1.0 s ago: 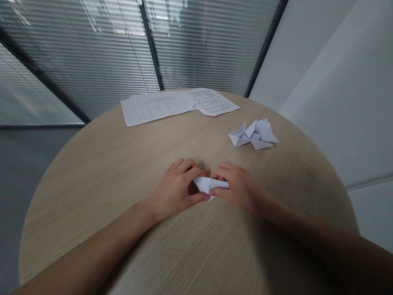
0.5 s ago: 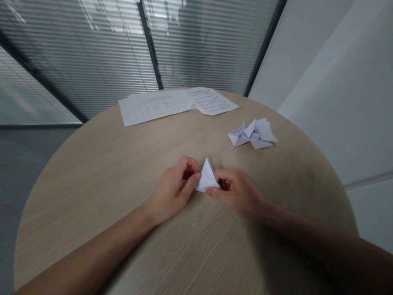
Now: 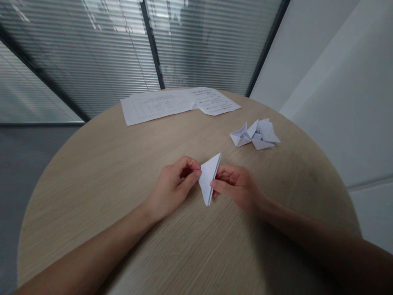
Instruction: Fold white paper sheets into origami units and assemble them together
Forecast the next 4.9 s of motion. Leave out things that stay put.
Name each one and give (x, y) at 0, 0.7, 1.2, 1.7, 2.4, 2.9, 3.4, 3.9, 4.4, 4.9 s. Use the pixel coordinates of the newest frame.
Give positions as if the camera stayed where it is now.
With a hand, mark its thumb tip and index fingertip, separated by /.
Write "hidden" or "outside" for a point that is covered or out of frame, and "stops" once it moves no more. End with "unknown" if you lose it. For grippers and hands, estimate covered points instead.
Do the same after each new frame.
white folded paper origami unit: (209, 177) (206, 178) (208, 175) (210, 175) (208, 182) (207, 189) (209, 190) (208, 187) stops
left hand: (199, 172)/(199, 175) (204, 179)/(207, 173) (207, 184)/(206, 180) (203, 179)/(210, 176) (203, 182)/(207, 186) (199, 189)/(206, 193) (203, 190)/(206, 187) (201, 183)/(198, 187) (206, 184)/(205, 188) (206, 185)/(205, 189)
right hand: (208, 184)/(209, 183) (215, 179)/(211, 173) (212, 185)/(211, 181) (214, 178)/(216, 176) (216, 181)/(212, 181) (219, 189)/(210, 193) (209, 196)/(210, 188) (210, 194)/(205, 179) (209, 183)/(205, 183) (209, 184)/(210, 190)

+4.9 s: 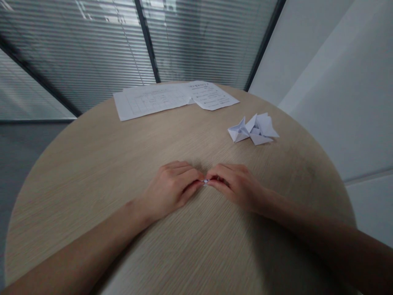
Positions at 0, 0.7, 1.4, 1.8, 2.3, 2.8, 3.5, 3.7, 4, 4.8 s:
white folded paper origami unit: (206, 181) (208, 175) (209, 160) (211, 160) (241, 128) (247, 127) stops
left hand: (204, 181)/(203, 185) (203, 179)/(205, 184) (182, 161)/(182, 165) (182, 162)/(183, 165) (186, 163)/(184, 161) (185, 165)/(186, 163) (182, 162)/(183, 161) (173, 153)/(173, 154) (149, 136)/(146, 138) (202, 239)/(207, 175)
right hand: (207, 180)/(208, 186) (209, 179)/(214, 180) (236, 154)/(234, 160) (241, 155)/(239, 160) (264, 135)/(261, 136) (266, 130)/(264, 129) (264, 129)/(265, 125) (273, 126)/(275, 126) (297, 119)/(299, 123) (236, 242)/(216, 178)

